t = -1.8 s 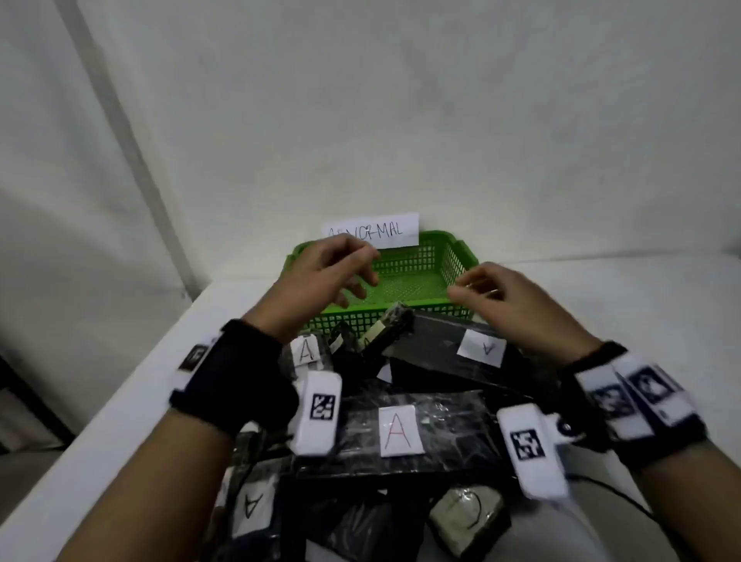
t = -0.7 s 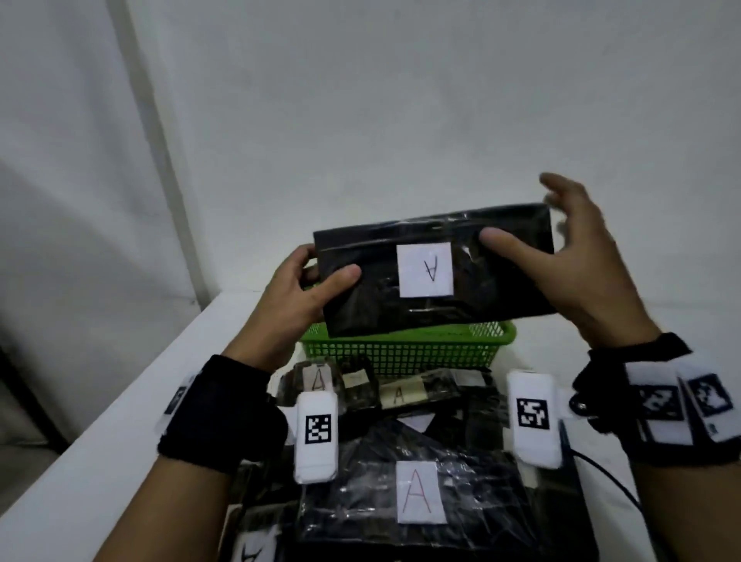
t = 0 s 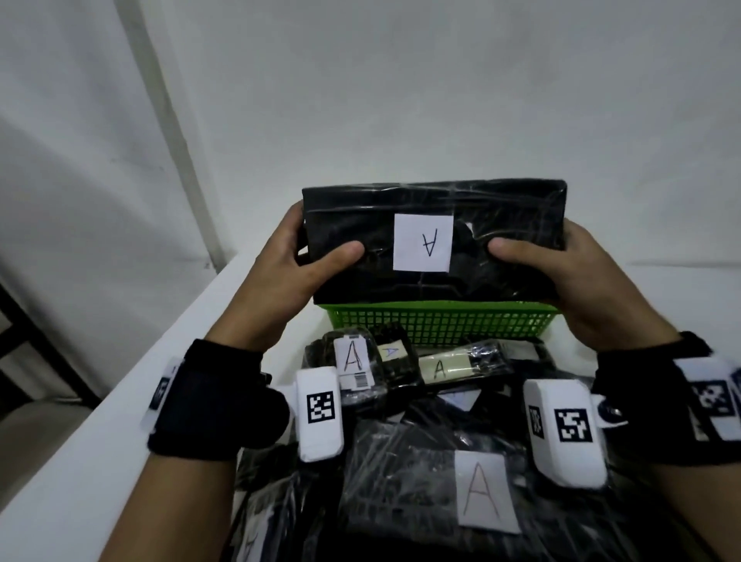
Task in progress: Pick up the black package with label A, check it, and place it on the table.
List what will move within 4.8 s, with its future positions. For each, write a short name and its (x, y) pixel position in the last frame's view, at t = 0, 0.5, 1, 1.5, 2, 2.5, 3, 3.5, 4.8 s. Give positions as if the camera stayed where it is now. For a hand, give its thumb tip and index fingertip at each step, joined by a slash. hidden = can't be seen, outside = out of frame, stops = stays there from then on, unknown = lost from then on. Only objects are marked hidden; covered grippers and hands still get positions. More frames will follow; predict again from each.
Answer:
long black box package with label A: (435, 241) (436, 234) (448, 228) (443, 227) (449, 218) (470, 222) (479, 209) (485, 190) (482, 225)
left hand: (356, 241)/(342, 201) (367, 237)/(344, 201) (364, 226)/(353, 200) (361, 206)/(330, 192) (322, 167)/(335, 174) (381, 223)/(342, 165) (384, 200)/(343, 163) (353, 176)/(339, 142) (385, 190)/(398, 164)
right hand: (497, 244)/(487, 222) (482, 227)/(498, 197) (491, 238)/(522, 184) (503, 207)/(528, 193) (560, 183)/(566, 183) (534, 232)/(545, 173) (519, 229)/(584, 131) (552, 184)/(613, 142) (438, 270)/(516, 108)

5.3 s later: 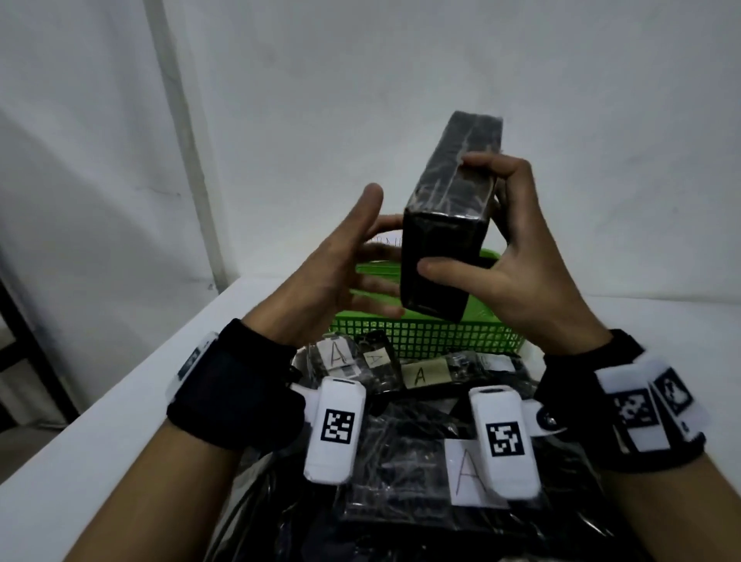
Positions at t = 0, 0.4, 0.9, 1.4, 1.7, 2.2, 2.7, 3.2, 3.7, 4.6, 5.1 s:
long black box package with label A: (452, 214) (436, 180) (468, 166) (489, 187) (431, 216) (412, 199) (451, 193) (472, 175) (419, 172) (646, 203) (652, 243)
left hand: (376, 186)/(428, 221) (412, 255)/(405, 216) (406, 283)/(397, 181) (397, 287)/(408, 194) (371, 181)/(426, 198) (398, 225)/(387, 181) (415, 273)/(401, 203) (376, 183)/(341, 92) (404, 230)/(366, 125) (552, 244)/(528, 207) (588, 269)/(566, 244)
right hand: (422, 268)/(463, 171) (431, 227)/(475, 146) (449, 211)/(455, 169) (506, 185)/(463, 159) (413, 254)/(441, 162) (471, 189)/(438, 191) (435, 221)/(432, 208) (444, 293)/(497, 149) (440, 281)/(518, 179) (626, 252)/(661, 205) (641, 279)/(659, 258)

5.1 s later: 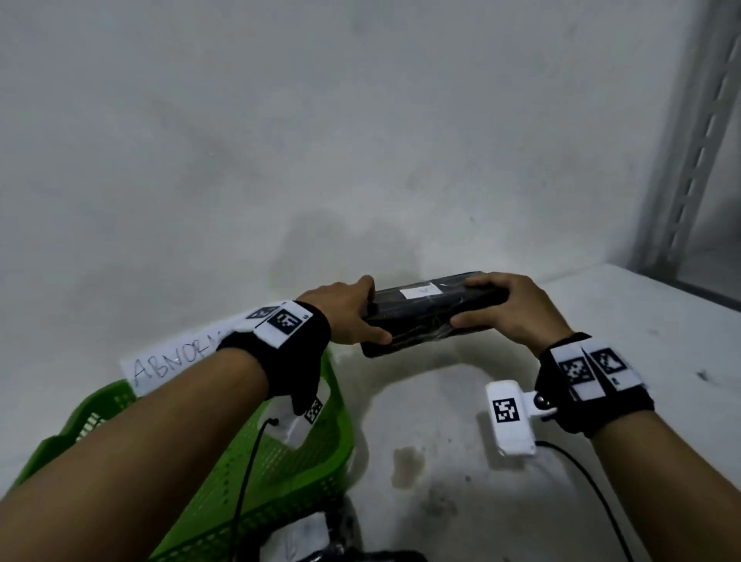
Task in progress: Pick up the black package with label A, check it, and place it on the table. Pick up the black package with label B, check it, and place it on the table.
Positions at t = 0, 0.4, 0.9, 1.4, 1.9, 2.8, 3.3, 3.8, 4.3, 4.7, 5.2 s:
long black box package with label A: (431, 311) (418, 333) (405, 338) (437, 358) stops
flat black package with green label B: outside outside outside outside outside outside (347, 533) outside outside outside outside
left hand: (392, 336)/(368, 304) (387, 340)/(375, 333) (399, 308)/(387, 320) (281, 355)/(289, 370) outside outside outside outside outside outside outside
right hand: (450, 326)/(463, 287) (438, 345)/(452, 311) (414, 352)/(415, 319) (325, 421)/(334, 393) outside outside/(378, 523) (302, 494)/(328, 398) outside/(84, 372) outside outside/(39, 432) outside/(8, 461)

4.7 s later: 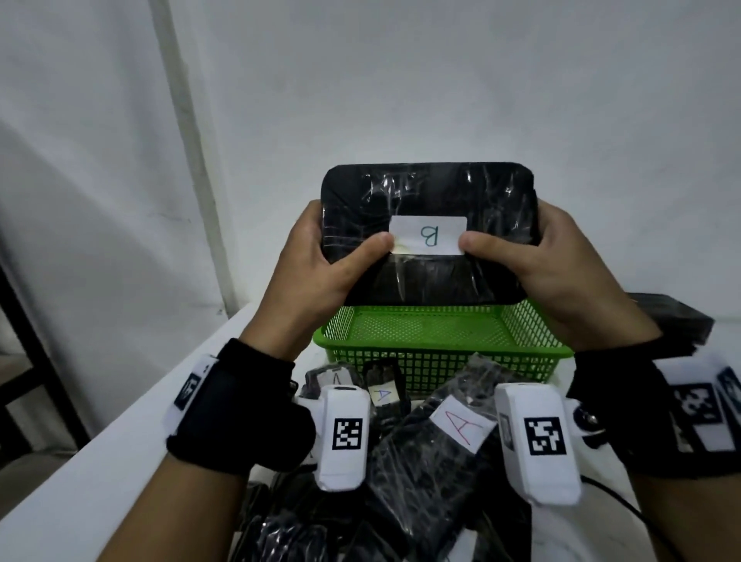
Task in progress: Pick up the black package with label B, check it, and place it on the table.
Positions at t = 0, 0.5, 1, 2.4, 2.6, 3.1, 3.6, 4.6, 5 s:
flat black package with green label B: (428, 234) (423, 247) (428, 243) (428, 231) (426, 238) (432, 253) (427, 242) (436, 220) (412, 225)
left hand: (390, 233)/(365, 207) (369, 212)/(369, 211) (388, 237)/(368, 222) (388, 235)/(366, 216) (329, 175)/(346, 180) (395, 278)/(366, 203) (384, 230)/(378, 205) (364, 192)/(393, 182) (409, 259)/(392, 196)
right hand: (460, 239)/(471, 215) (439, 264)/(454, 223) (476, 236)/(482, 209) (478, 216)/(498, 215) (465, 240)/(502, 213) (466, 247)/(502, 207) (451, 252)/(502, 195) (434, 260)/(449, 167) (457, 219)/(460, 165)

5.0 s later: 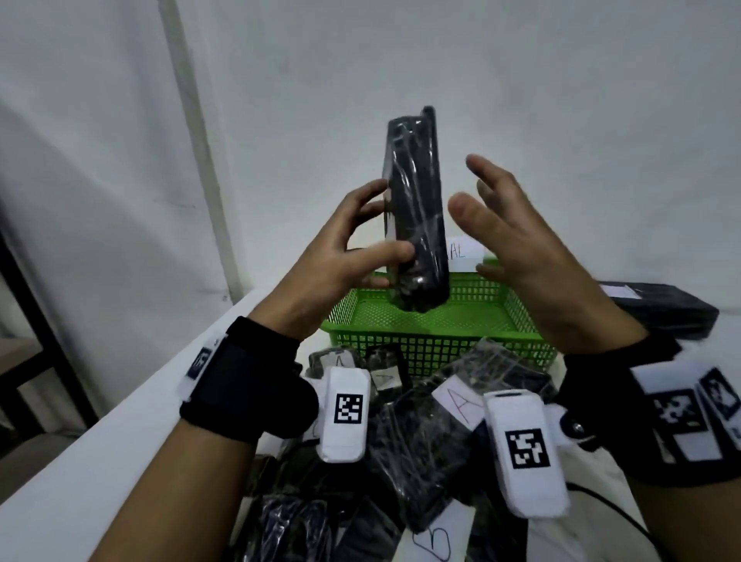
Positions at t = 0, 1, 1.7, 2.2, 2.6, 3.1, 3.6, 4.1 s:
flat black package with green label B: (416, 211) (460, 228) (422, 221) (441, 247) (415, 245) (430, 238) (453, 210) (605, 227)
left hand: (412, 242)/(396, 180) (415, 307)/(421, 210) (382, 203)/(358, 196) (419, 250)/(385, 181) (346, 190)/(386, 195) (401, 216)/(407, 192) (392, 183)/(386, 187) (557, 233)/(529, 180)
right hand: (461, 200)/(465, 148) (486, 179)/(453, 164) (442, 242)/(445, 148) (452, 276)/(428, 195) (416, 328)/(430, 184) (439, 248)/(423, 182) (465, 262)/(422, 223) (620, 249)/(646, 211)

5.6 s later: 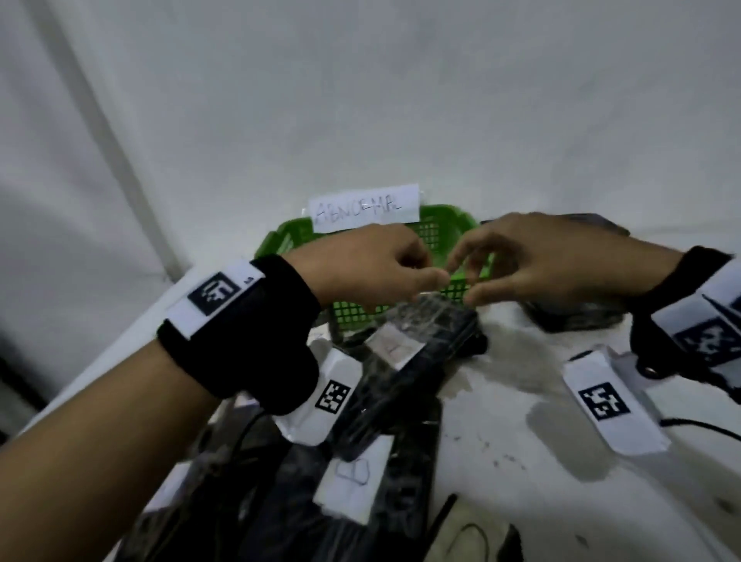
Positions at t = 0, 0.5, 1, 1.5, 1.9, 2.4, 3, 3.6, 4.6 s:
black wrapped package with red label A: (396, 362) (460, 342) (497, 407) (464, 431) stops
black package with yellow-edged label B: (353, 481) (353, 481) (356, 484) (363, 247) (309, 184) (334, 197) (311, 193) (332, 197) (321, 186)
left hand: (454, 277)/(424, 297) (392, 399)/(361, 365) (385, 428)/(392, 362) (329, 196)/(300, 171) (260, 192)/(272, 187) (291, 197)/(287, 181) (266, 187)/(257, 174) (271, 167)/(279, 168) (278, 179)/(244, 135)
right hand: (453, 308)/(442, 279) (454, 403)/(416, 308) (525, 462)/(457, 358) (453, 183)/(399, 234) (341, 194)/(355, 167) (361, 197)/(370, 187) (351, 160)/(352, 170) (368, 155)/(373, 146) (357, 207)/(386, 128)

